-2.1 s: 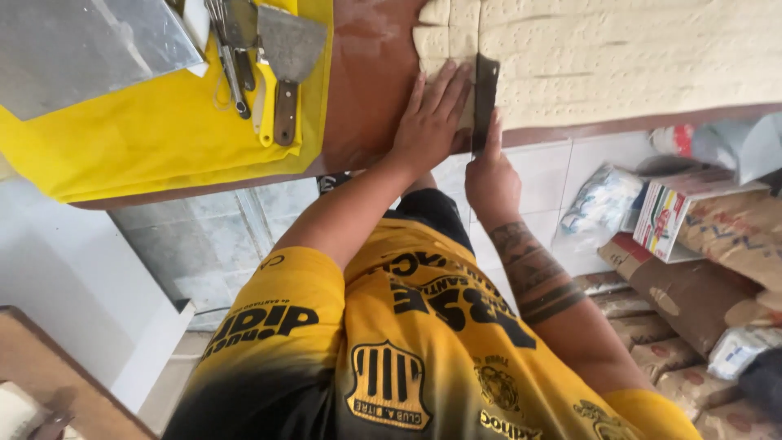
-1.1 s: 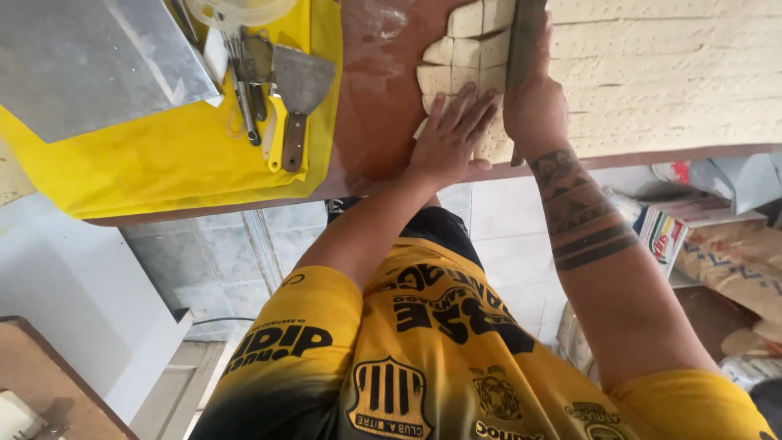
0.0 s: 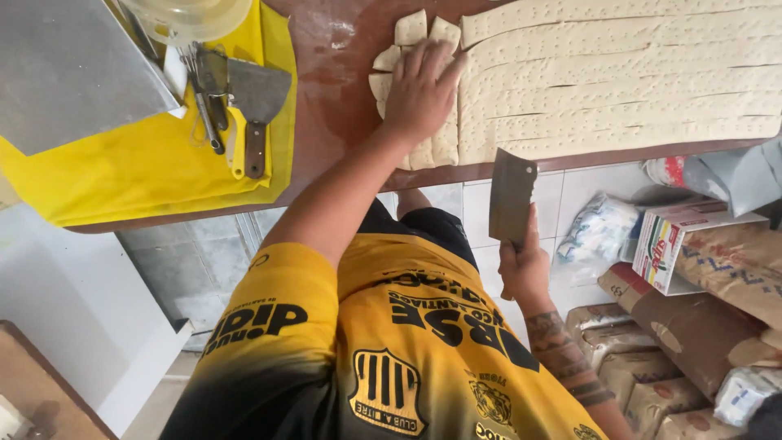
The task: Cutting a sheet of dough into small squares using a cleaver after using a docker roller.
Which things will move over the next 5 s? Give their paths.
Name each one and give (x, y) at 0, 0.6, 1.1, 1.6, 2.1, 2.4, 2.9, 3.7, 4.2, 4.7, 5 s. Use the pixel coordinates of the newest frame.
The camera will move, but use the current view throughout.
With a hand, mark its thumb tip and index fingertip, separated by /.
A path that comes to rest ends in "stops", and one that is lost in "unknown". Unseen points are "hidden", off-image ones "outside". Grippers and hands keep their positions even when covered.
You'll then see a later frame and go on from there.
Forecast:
steel cleaver: (512, 204) (520, 88) (497, 34) (494, 107) (495, 147) (528, 166) (528, 14) (519, 145) (521, 182) (651, 176) (713, 128)
long dough strip: (574, 9) (574, 9) (574, 9) (574, 9) (574, 9) (574, 9) (574, 9) (574, 9) (574, 9) outside outside
left hand: (446, 84)/(459, 63) (484, 79)/(484, 23) (480, 83)/(482, 25) (476, 147)/(481, 97) (478, 154)/(484, 108) (484, 118)/(489, 75) (507, 59)/(515, 2) (505, 147)/(508, 96) (507, 119)/(513, 81) outside outside
right hand: (511, 245)/(536, 203) (525, 141)/(543, 81) (497, 85)/(522, 16) (492, 157)/(513, 101) (492, 204)/(511, 153) (521, 207)/(546, 161) (529, 47)/outside (519, 195)/(537, 140) (521, 222)/(539, 174) (636, 221)/(681, 184) (705, 179)/(738, 131)

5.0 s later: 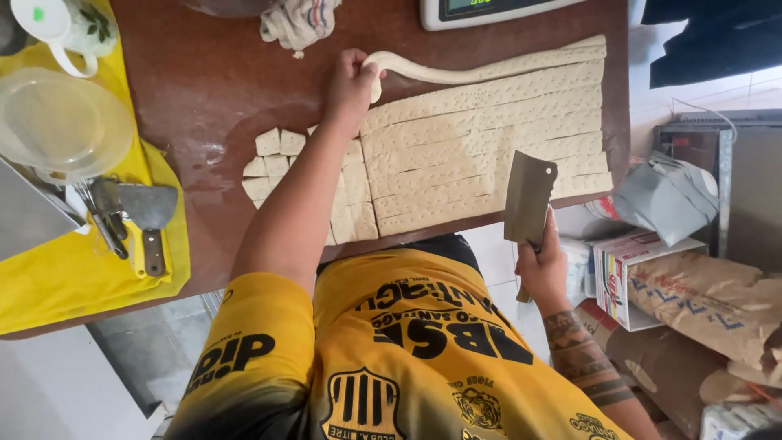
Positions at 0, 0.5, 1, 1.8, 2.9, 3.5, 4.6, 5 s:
steel cleaver: (528, 205) (636, 107) (631, 79) (597, 63) (500, 156) (377, 138) (393, 213) (404, 251)
long dough strip: (483, 72) (524, 59) (476, 71) (479, 70) (181, 60) (183, 87) hidden hidden
left hand: (371, 68)/(370, 62) (508, 55)/(516, 43) (535, 55)/(537, 59) (538, 49)/(546, 51) (178, 69)/(155, 31) (375, 170)/(371, 130) (393, 231)/(383, 192) (393, 233)/(386, 194)
right hand: (529, 250)/(549, 206) (618, 156)/(635, 129) (658, 115)/(653, 62) (616, 100)/(613, 47) (516, 203)/(524, 144) (383, 172)/(393, 130) (401, 252)/(407, 205) (410, 289)/(416, 244)

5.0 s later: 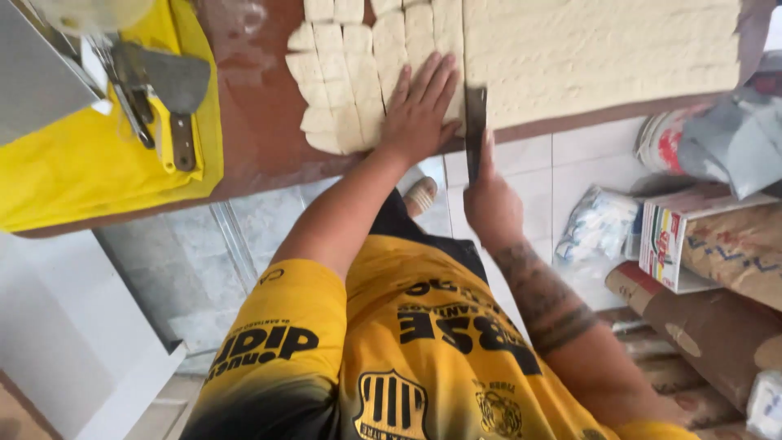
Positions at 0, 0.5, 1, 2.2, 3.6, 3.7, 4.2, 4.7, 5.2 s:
steel cleaver: (475, 137) outside outside outside (533, 93) (536, 94) outside outside (571, 33)
left hand: (462, 116)/(459, 60) (477, 43)/outside (484, 35)/outside (512, 104)/(511, 40) (522, 102)/(524, 49) (526, 104)/(525, 50) (547, 2)/outside outside (549, 94)/(552, 35)
right hand: (478, 185)/(492, 126) (514, 46)/outside (499, 55)/outside (534, 30)/outside (533, 153)/(549, 92) (537, 161)/(552, 98) (581, 16)/outside (563, 14)/outside (566, 106)/(591, 26)

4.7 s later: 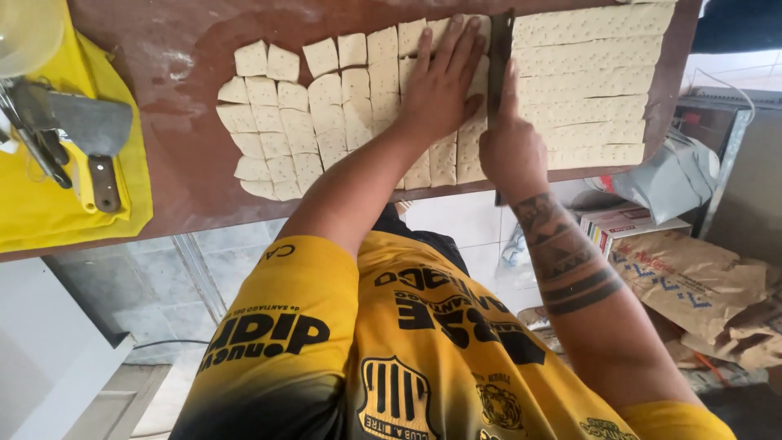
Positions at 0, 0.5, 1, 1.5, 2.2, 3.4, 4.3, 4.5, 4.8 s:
steel cleaver: (499, 73) (499, 138) (491, 214) (540, 62) (528, 126) (579, 51) (562, 116) (553, 181) (570, 212)
left hand: (489, 96)/(484, 30) (482, 178)/(485, 131) (481, 173)/(484, 131) (505, 100)/(514, 38) (510, 109)/(515, 54) (531, 109)/(546, 41) (544, 170)/(548, 117) (540, 167)/(546, 115) (550, 155)/(550, 107)
right hand: (493, 123)/(519, 63) (495, 197)/(516, 136) (489, 257)/(507, 211) (537, 117)/(566, 53) (523, 179)/(546, 122) (571, 106)/(605, 42) (550, 173)/(580, 115) (552, 231)/(569, 175) (570, 253)/(593, 207)

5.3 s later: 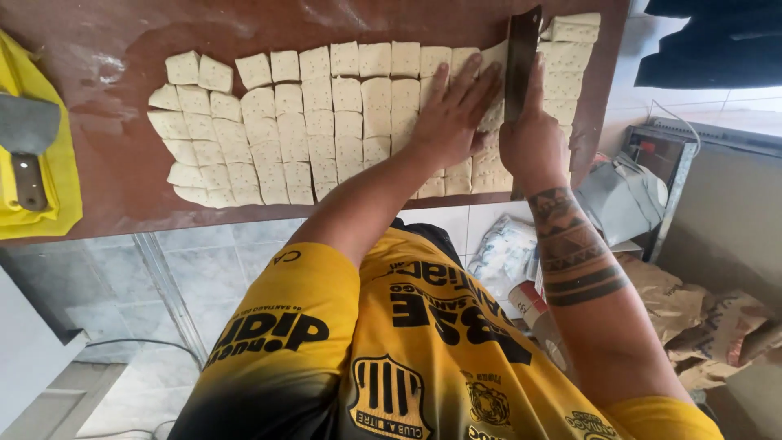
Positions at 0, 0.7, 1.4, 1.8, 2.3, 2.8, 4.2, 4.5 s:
steel cleaver: (520, 71) (511, 158) (513, 252) (556, 99) (547, 70) (537, 131) (562, 238) (569, 219)
left hand: (489, 140)/(503, 78) (494, 143)/(502, 98) (494, 190)/(501, 150) (517, 123)/(527, 65) (520, 113)/(528, 64) (507, 175)/(523, 137) (559, 21)/outside (557, 31)/(565, 13)
right hand: (517, 124)/(547, 61) (505, 201)/(529, 152) (515, 289)/(532, 247) (555, 154)/(580, 93) (541, 122)/(571, 55) (529, 181)/(557, 127) (548, 275)/(589, 242) (557, 260)/(595, 226)

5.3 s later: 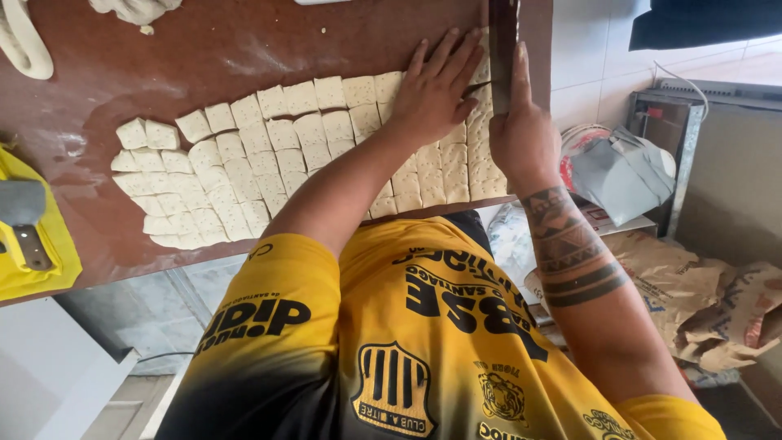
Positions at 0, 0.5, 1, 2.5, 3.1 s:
steel cleaver: (502, 59) (498, 59) (499, 109) (510, 279) (458, 230)
left hand: (479, 98)/(481, 46) (484, 110)/(481, 45) (486, 131)/(485, 79) (376, 263)/(374, 242) (315, 286)/(305, 275)
right hand: (508, 118)/(528, 47) (498, 112)/(520, 43) (501, 164)/(521, 101) (510, 311)/(523, 274) (471, 268)/(469, 242)

